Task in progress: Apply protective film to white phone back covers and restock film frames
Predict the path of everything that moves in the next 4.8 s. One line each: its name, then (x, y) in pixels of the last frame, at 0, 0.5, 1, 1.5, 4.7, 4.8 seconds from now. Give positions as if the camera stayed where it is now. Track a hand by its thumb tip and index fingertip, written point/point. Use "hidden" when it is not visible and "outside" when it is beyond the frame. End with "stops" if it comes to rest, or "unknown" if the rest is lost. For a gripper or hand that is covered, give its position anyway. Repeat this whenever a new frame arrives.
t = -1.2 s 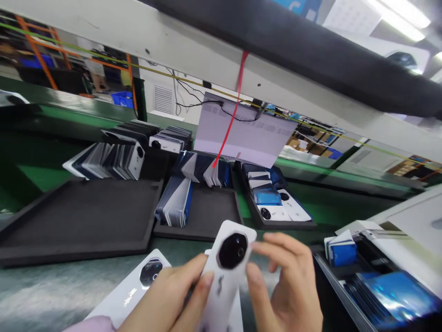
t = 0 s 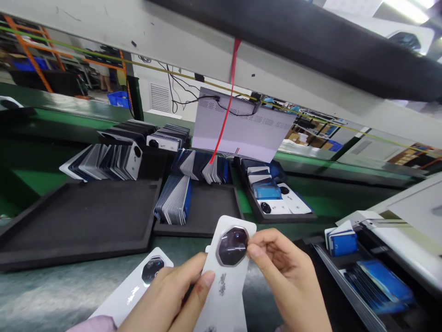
white phone back cover: (224, 279) (224, 280) (219, 281) (226, 293) hidden hidden
stack of white phone back covers: (239, 314) (239, 314) (239, 314) (221, 296) hidden hidden
right hand: (247, 241)/(248, 252) (245, 241)/(246, 251) (230, 256)/(234, 260) (225, 289)/(233, 270) unknown

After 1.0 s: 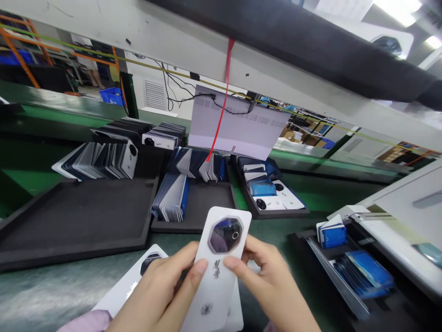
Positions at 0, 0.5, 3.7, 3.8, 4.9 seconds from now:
white phone back cover: (216, 272) (223, 285) hidden hidden hidden
stack of white phone back covers: (236, 306) (219, 288) hidden hidden hidden
right hand: (227, 249)/(230, 252) (222, 281)/(230, 263) unknown

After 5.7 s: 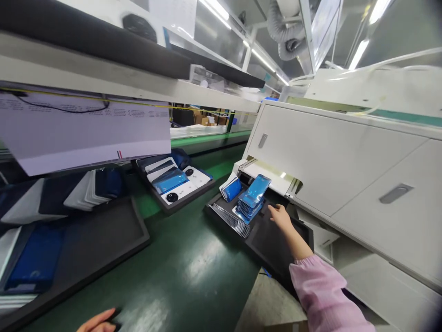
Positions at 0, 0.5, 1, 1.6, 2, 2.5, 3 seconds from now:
right hand: (267, 203)/(269, 201) (265, 213)/(266, 212) (262, 215)/(263, 214) (260, 216)/(261, 214) stops

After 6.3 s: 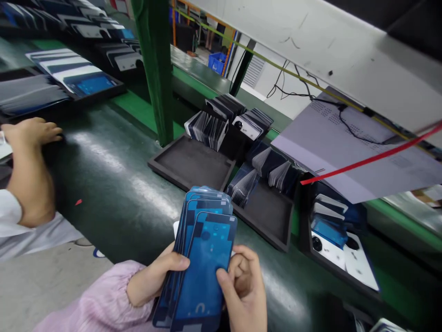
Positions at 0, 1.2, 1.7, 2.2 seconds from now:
left hand: (193, 259)/(207, 245) (185, 266)/(193, 250) (190, 269)/(194, 251) (191, 263)/(193, 251)
right hand: (222, 263)/(232, 250) (241, 265)/(242, 256) (242, 278)/(240, 267) (282, 282)/(281, 272)

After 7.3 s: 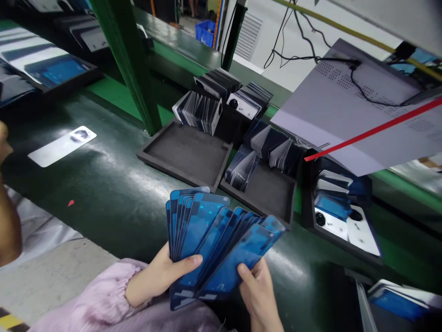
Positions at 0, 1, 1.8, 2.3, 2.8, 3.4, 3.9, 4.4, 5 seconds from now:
stack of blue-filmed phone back covers: (213, 249) (214, 255) (213, 251) (217, 249) (220, 248) (226, 251) (246, 243) (223, 250) (219, 246)
left hand: (201, 252)/(197, 241) (199, 246)/(195, 240) (192, 231)/(196, 226) (196, 232)/(197, 230) (203, 238)/(202, 235) (206, 245)/(206, 248) (193, 226)/(194, 227) (191, 222)/(193, 229) (200, 227)/(200, 242)
right hand: (241, 263)/(242, 250) (246, 268)/(243, 254) (236, 260)/(233, 245) (235, 259)/(233, 247) (243, 257)/(239, 243) (245, 257)/(244, 236) (266, 250)/(264, 232) (238, 258)/(236, 240) (232, 254)/(231, 235)

